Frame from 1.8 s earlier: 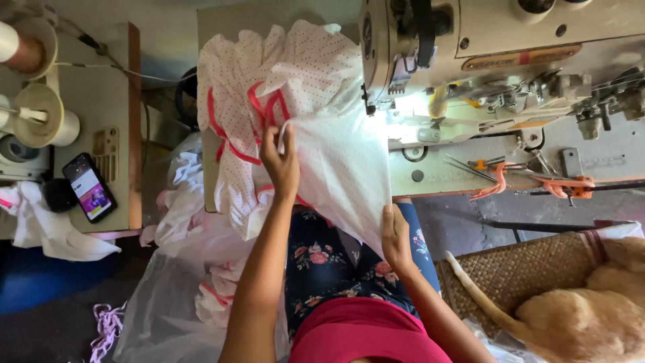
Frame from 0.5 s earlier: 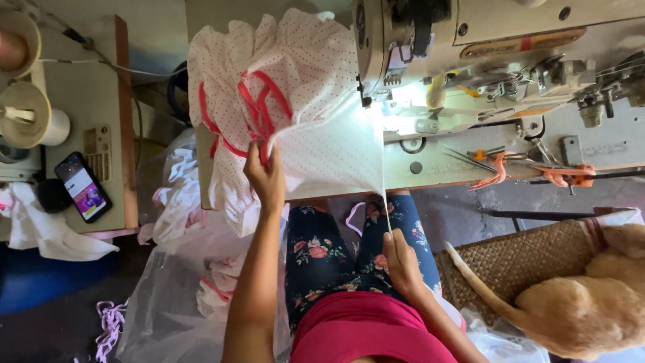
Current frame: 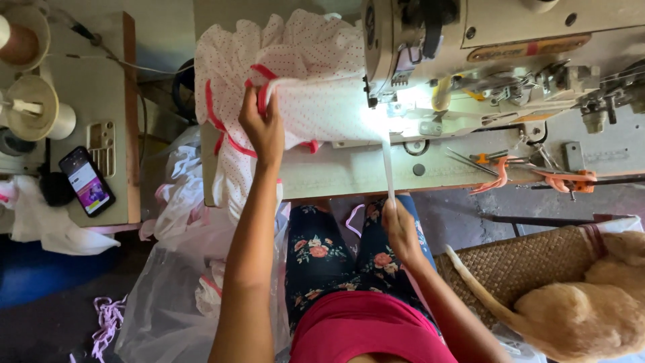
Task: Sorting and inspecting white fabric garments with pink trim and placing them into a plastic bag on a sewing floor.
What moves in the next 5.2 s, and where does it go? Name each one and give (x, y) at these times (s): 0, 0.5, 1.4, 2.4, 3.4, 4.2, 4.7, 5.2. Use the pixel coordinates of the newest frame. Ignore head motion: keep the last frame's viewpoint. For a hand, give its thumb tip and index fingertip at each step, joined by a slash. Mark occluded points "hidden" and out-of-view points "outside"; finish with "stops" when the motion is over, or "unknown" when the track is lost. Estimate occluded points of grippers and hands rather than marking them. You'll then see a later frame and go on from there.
bunch of white dotted garments with pink trim: (252, 61) (214, 94) (203, 290) (229, 304) stops
white dotted garment with pink trim: (317, 111) (259, 136) (205, 210) (272, 161) stops
white dotted garment with pink trim: hidden (405, 256) (410, 241) (441, 229) (365, 190) (350, 154) (356, 167) (352, 152)
left hand: (274, 88)/(273, 89) (252, 86)/(181, 117) (187, 271)/(162, 261) (372, 118)/(378, 133) (338, 138)/(333, 138) (324, 56)/(316, 62) (326, 155)/(317, 151) (314, 86)/(313, 97)
right hand: (390, 201)/(385, 224) (382, 160)/(375, 167) (396, 171)/(392, 166) (477, 239)/(497, 224) (409, 196)/(393, 210) (390, 188)/(390, 207) (388, 145)/(377, 153) (394, 205)/(387, 224)

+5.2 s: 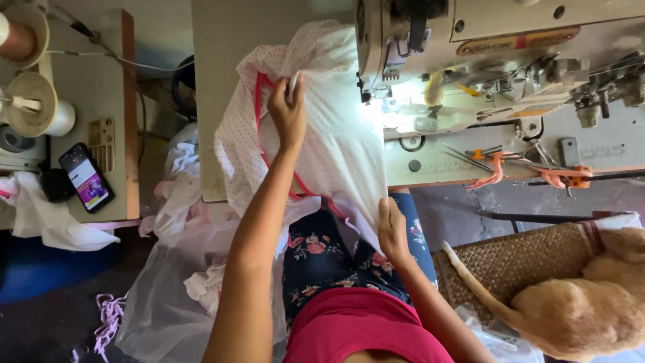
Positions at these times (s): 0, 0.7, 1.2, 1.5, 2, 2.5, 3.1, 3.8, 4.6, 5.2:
white dotted garment with pink trim: (343, 146) (340, 129) (339, 154) (329, 131) (329, 86) (318, 67) (318, 62) (318, 62) hidden hidden
white dotted garment with pink trim: hidden hidden hidden hidden hidden (412, 203) (352, 202) (358, 190) (342, 152) (350, 156)
left hand: (304, 80)/(303, 91) (322, 106)/(296, 81) (282, 135)/(282, 134) (276, 100)/(278, 102) (284, 68)/(274, 61) (280, 59)/(266, 46) (317, 118)/(338, 144) (335, 124)/(329, 121) (324, 59)/(316, 62) (333, 143)/(306, 126)
right hand: (384, 199)/(378, 218) (378, 141)/(370, 154) (391, 215)/(383, 241) (387, 203)/(382, 221) (391, 146)/(378, 159) (433, 232)/(431, 234) (330, 294)/(324, 284) (395, 212)/(386, 218) (381, 179)/(378, 197) (381, 137)/(372, 151)

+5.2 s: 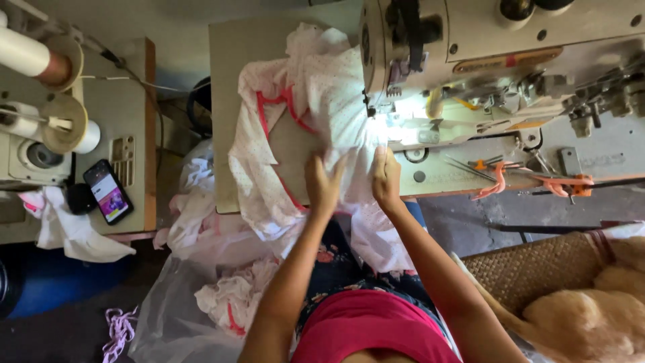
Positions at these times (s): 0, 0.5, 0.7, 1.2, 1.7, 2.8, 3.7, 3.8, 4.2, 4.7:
white dotted garment with pink trim: (355, 166) (350, 161) (345, 150) (340, 129) (350, 143) (334, 92) stops
white dotted garment with pink trim: hidden hidden hidden hidden hidden (418, 237) (376, 215) (377, 209) (373, 196) (368, 188)
left hand: (338, 154)/(314, 139) (306, 111)/(308, 123) (304, 91)/(307, 105) (317, 107)/(292, 88) (301, 144)/(301, 148) (338, 165)/(335, 148) (363, 172)/(358, 160) (357, 164)/(354, 166) (335, 157)/(337, 164) (365, 140)/(355, 126)
right hand: (383, 149)/(376, 162) (391, 193)/(382, 208) (389, 191)/(383, 209) (383, 150)/(376, 163) (393, 218)/(390, 228) (426, 275)/(428, 275) (385, 178)/(384, 175) (392, 183)/(388, 183) (402, 182)/(399, 187) (387, 172)/(385, 173)

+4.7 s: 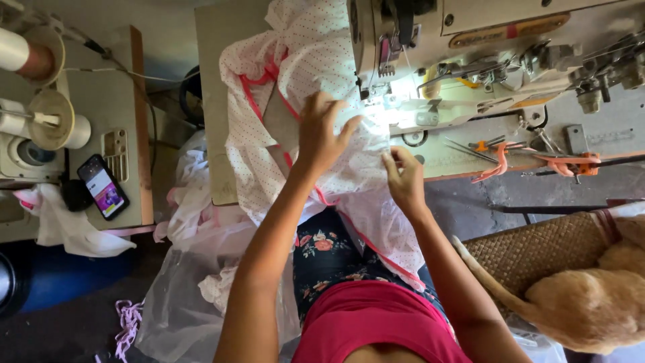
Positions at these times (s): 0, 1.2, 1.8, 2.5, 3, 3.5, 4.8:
white dotted garment with pink trim: (363, 171) (359, 181) (345, 149) (350, 152) (338, 153) (332, 128) (324, 93)
left hand: (359, 122)/(347, 107) (351, 119)/(338, 117) (346, 77)/(333, 78) (337, 159)/(309, 145) (287, 110)/(291, 118) (276, 59)/(282, 73) (276, 76)/(269, 71)
right hand: (383, 154)/(381, 156) (390, 190)/(381, 195) (381, 164)/(381, 181) (380, 137)/(371, 145) (385, 186)/(376, 202) (384, 153)/(382, 173) (385, 166)/(381, 186)

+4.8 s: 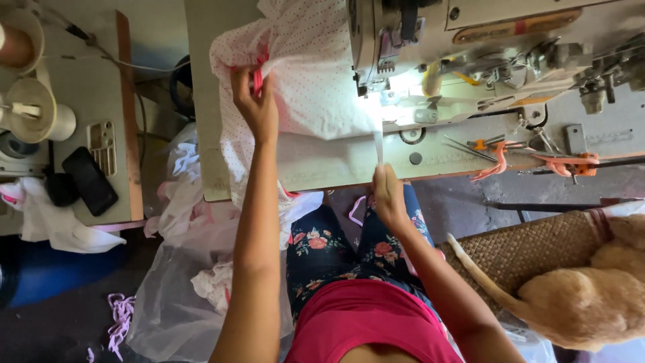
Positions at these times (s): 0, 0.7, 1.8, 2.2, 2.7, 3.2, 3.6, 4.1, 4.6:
white dotted garment with pink trim: (317, 91) (303, 64) (299, 65) (299, 65) hidden hidden hidden hidden hidden
white dotted garment with pink trim: hidden (425, 209) (358, 179) (355, 164) (347, 138) (341, 134) (331, 153) (331, 133) (338, 133)
left hand: (269, 72)/(261, 66) (306, 97)/(301, 99) (331, 126)/(317, 125) (331, 106)/(316, 108) (322, 49)/(309, 54) (295, 84)/(273, 77) (279, 134)/(277, 135) (267, 66)/(268, 77) (314, 174)/(302, 165)
right hand: (381, 166)/(376, 187) (426, 221)/(416, 223) (401, 212)/(393, 224) (385, 185)/(380, 195) (379, 179)/(378, 197) (377, 138)/(370, 154) (382, 147)/(374, 165) (382, 165)/(381, 184) (382, 139)/(374, 153)

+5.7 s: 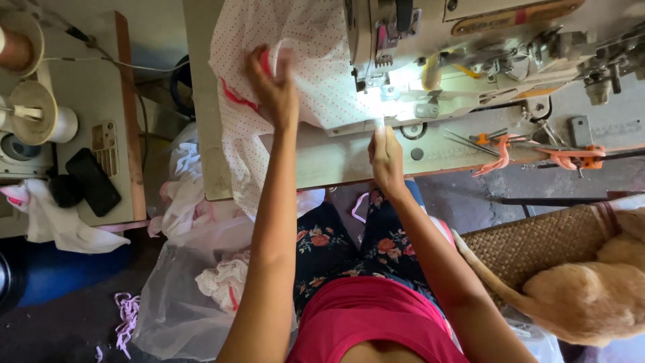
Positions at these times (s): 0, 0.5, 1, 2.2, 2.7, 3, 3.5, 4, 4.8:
white dotted garment with pink trim: (317, 81) (310, 59) (310, 66) hidden hidden hidden hidden hidden hidden
white dotted garment with pink trim: hidden (417, 203) (353, 183) (345, 153) (334, 130) (343, 150) (339, 156) (331, 132) (330, 134)
left hand: (287, 57)/(277, 51) (295, 89)/(288, 94) (314, 138)/(322, 144) (316, 78)/(307, 83) (301, 22)/(294, 27) (323, 126)/(292, 104) (289, 117)/(292, 130) (278, 70)/(276, 79) (276, 126)/(271, 123)
right hand: (381, 130)/(373, 149) (444, 231)/(443, 228) (321, 274)/(314, 249) (381, 166)/(380, 185) (378, 163)/(377, 182) (377, 135)/(369, 150) (387, 175)/(378, 190) (379, 145)/(377, 165) (395, 211)/(387, 235)

